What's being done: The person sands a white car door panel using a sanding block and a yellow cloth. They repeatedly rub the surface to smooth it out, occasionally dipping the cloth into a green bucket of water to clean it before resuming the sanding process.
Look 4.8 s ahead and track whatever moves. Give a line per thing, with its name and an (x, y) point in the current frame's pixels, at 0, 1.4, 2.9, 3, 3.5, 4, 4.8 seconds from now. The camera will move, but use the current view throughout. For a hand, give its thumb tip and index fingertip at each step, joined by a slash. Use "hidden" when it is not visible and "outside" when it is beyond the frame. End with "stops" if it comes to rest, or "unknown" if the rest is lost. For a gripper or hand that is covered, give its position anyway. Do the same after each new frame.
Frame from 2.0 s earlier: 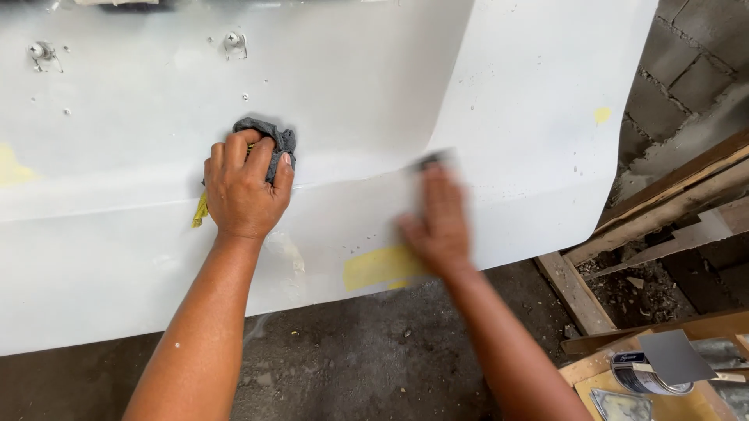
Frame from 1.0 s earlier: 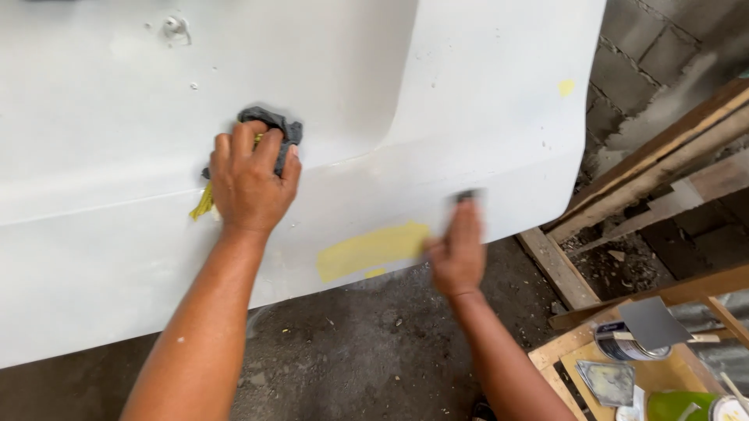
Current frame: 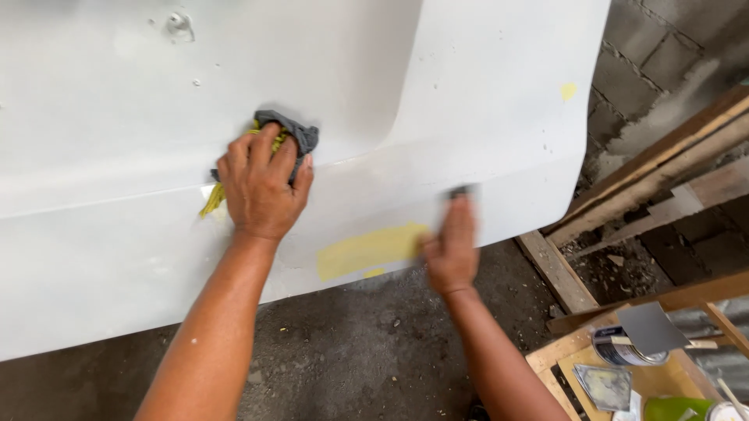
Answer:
gray and yellow cloth: (279, 138) (265, 142) stops
dark sanding block: (460, 194) (322, 269) (359, 256) (309, 264) (329, 238) (400, 207) (383, 210)
left hand: (308, 160)/(292, 143) (294, 165)/(276, 148) stops
right hand: (424, 228)/(451, 195) (315, 316)/(317, 268) (356, 306)/(344, 262) (312, 319)/(297, 276) (306, 298)/(325, 243) (349, 255)/(392, 214) (368, 260)/(383, 214)

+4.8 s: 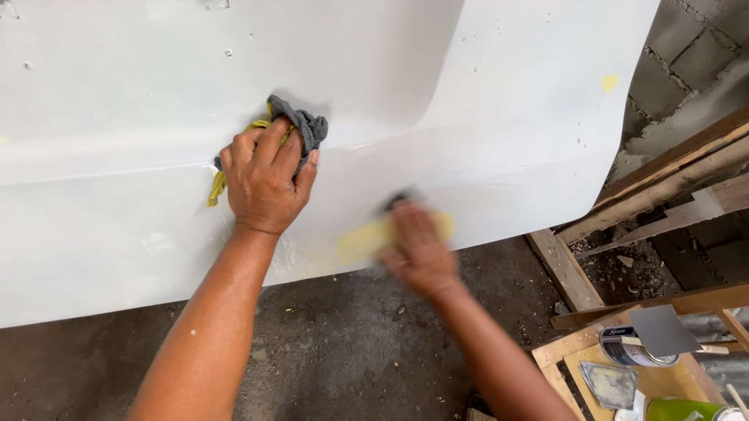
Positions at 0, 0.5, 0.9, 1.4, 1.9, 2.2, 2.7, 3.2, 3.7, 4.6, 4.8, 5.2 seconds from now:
gray and yellow cloth: (289, 124) (294, 125) (295, 126) (241, 126) (237, 127) (243, 129) (239, 124) (239, 128) (225, 127) (464, 199) (316, 235) (403, 206)
dark sanding block: (400, 203) (306, 251) (356, 221) (416, 209) (484, 204) (313, 252) (315, 261) (356, 255) (498, 205) (524, 199) (529, 198) (502, 197)
left hand: (315, 153)/(299, 136) (318, 154)/(304, 135) (318, 157)/(303, 136) (270, 145)/(251, 134) (267, 149)/(250, 141) (273, 151)/(255, 139) (270, 146)/(247, 137) (268, 148)/(250, 139) (258, 149)/(238, 138) (460, 229)/(480, 206) (330, 257)/(326, 251) (425, 240)/(415, 225)
right hand: (382, 253)/(400, 207) (312, 299)/(300, 260) (326, 275)/(350, 229) (370, 250)/(410, 215) (432, 229)/(479, 200) (321, 299)/(312, 259) (309, 310)/(315, 265) (351, 301)/(345, 266) (457, 242)/(499, 208) (481, 227)/(518, 198) (483, 217)/(526, 199) (478, 226)/(501, 195)

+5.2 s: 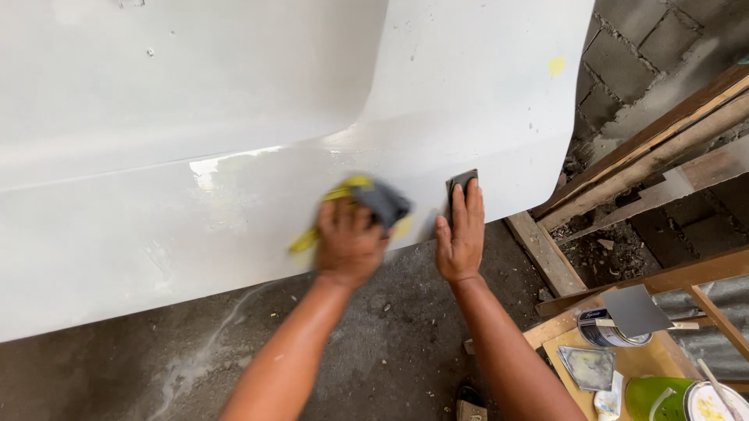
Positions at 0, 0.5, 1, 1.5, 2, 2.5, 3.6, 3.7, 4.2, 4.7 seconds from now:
gray and yellow cloth: (365, 201) (258, 260) (236, 157) (180, 183) (184, 181) (135, 196) (30, 237) (31, 243) (118, 232) (104, 306)
dark sanding block: (461, 186) (451, 200) (471, 180) (446, 175) (455, 167) (374, 146) (393, 133) (318, 143) (369, 226) (303, 243)
left hand: (389, 234)/(379, 220) (256, 287)/(264, 279) (273, 187)/(259, 172) (215, 210)/(204, 193) (219, 207)/(208, 194) (186, 210)/(173, 199) (80, 242)/(61, 230) (88, 241)/(67, 232) (161, 231)/(133, 220) (150, 308)/(132, 290)
right hand: (440, 216)/(460, 184) (405, 228)/(447, 196) (422, 207)/(459, 176) (402, 207)/(433, 175) (410, 196)/(441, 163) (350, 197)/(372, 150) (336, 184)/(364, 142) (284, 200)/(312, 151) (370, 261)/(361, 232) (306, 274)/(288, 252)

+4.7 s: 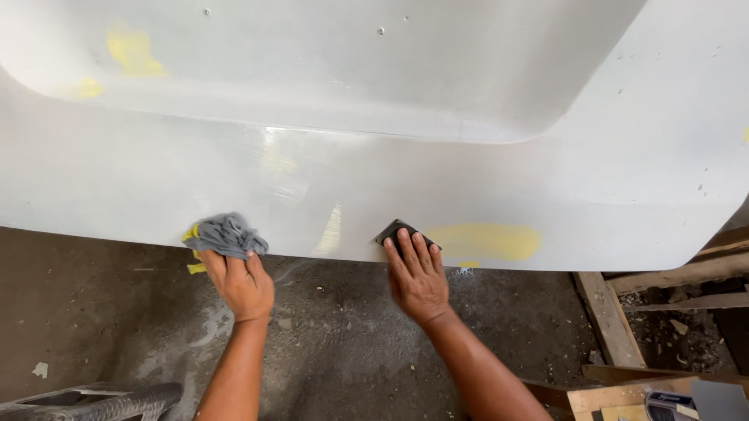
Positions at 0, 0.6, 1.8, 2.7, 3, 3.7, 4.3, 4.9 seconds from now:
gray and yellow cloth: (225, 237) (512, 172) outside outside outside (4, 407) (60, 411) (68, 406)
dark sanding block: (401, 235) (576, 246) (74, 330) outside outside hidden hidden hidden
left hand: (259, 251)/(247, 231) (532, 208)/(532, 196) outside outside outside outside (54, 418)/(59, 414) outside
right hand: (393, 265)/(388, 240) (574, 267)/(586, 246) (83, 332)/(78, 312) outside outside (28, 401)/(34, 387) (62, 403)/(71, 395) (127, 379)/(132, 383)

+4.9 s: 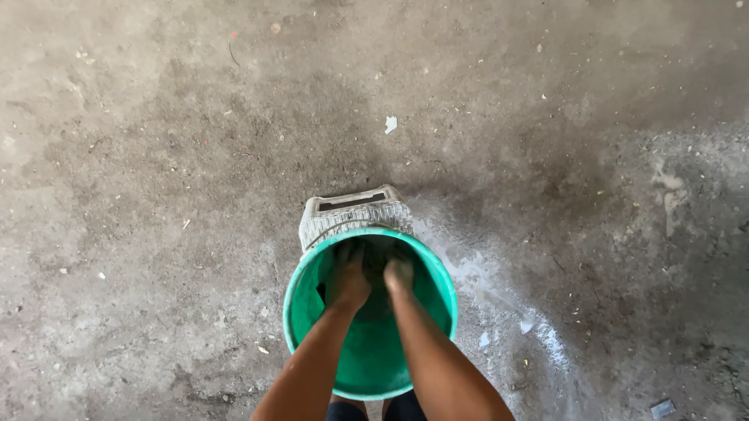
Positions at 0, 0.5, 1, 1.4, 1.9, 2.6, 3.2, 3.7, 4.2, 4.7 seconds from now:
gray and yellow cloth: (372, 260) (382, 269) (394, 280) (667, 395) outside outside outside outside outside outside
left hand: (362, 265)/(360, 245) (375, 267)/(371, 258) (397, 295)/(386, 271) (681, 405)/(643, 370) outside outside outside outside outside outside
right hand: (393, 260)/(388, 259) (406, 262)/(397, 270) (394, 299)/(382, 287) outside outside outside outside outside outside outside

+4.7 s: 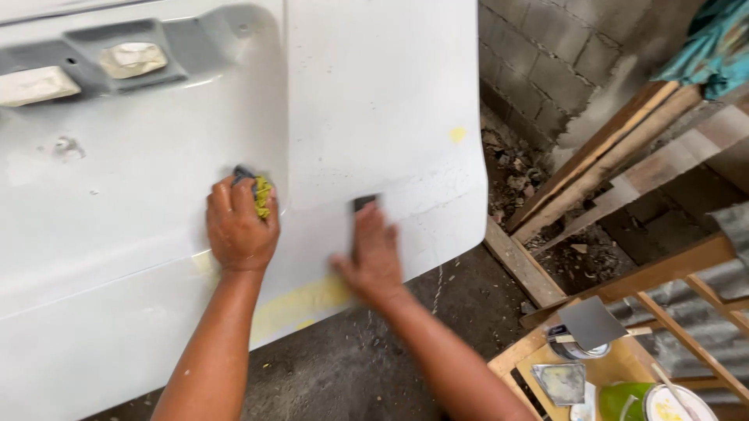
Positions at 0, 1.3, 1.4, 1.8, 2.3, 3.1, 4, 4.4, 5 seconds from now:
gray and yellow cloth: (254, 191) (245, 192) (244, 193) (245, 194) (250, 190) (320, 201) (254, 206) (252, 201) (247, 203)
dark sanding block: (365, 207) (389, 191) (363, 215) (339, 227) (331, 232) (460, 159) (445, 147) (388, 221) (466, 207)
left hand: (269, 197)/(249, 187) (261, 195)/(238, 186) (261, 195)/(238, 186) (264, 194)/(241, 188) (264, 197)/(246, 184) (347, 223)/(340, 196) (270, 218)/(249, 195) stops
right hand: (332, 254)/(365, 206) (355, 250)/(388, 192) (359, 272)/(366, 221) (337, 270)/(365, 213) (321, 297)/(333, 240) (414, 198)/(450, 156) (410, 185)/(441, 145) (383, 269)/(385, 225) (419, 248)/(450, 207)

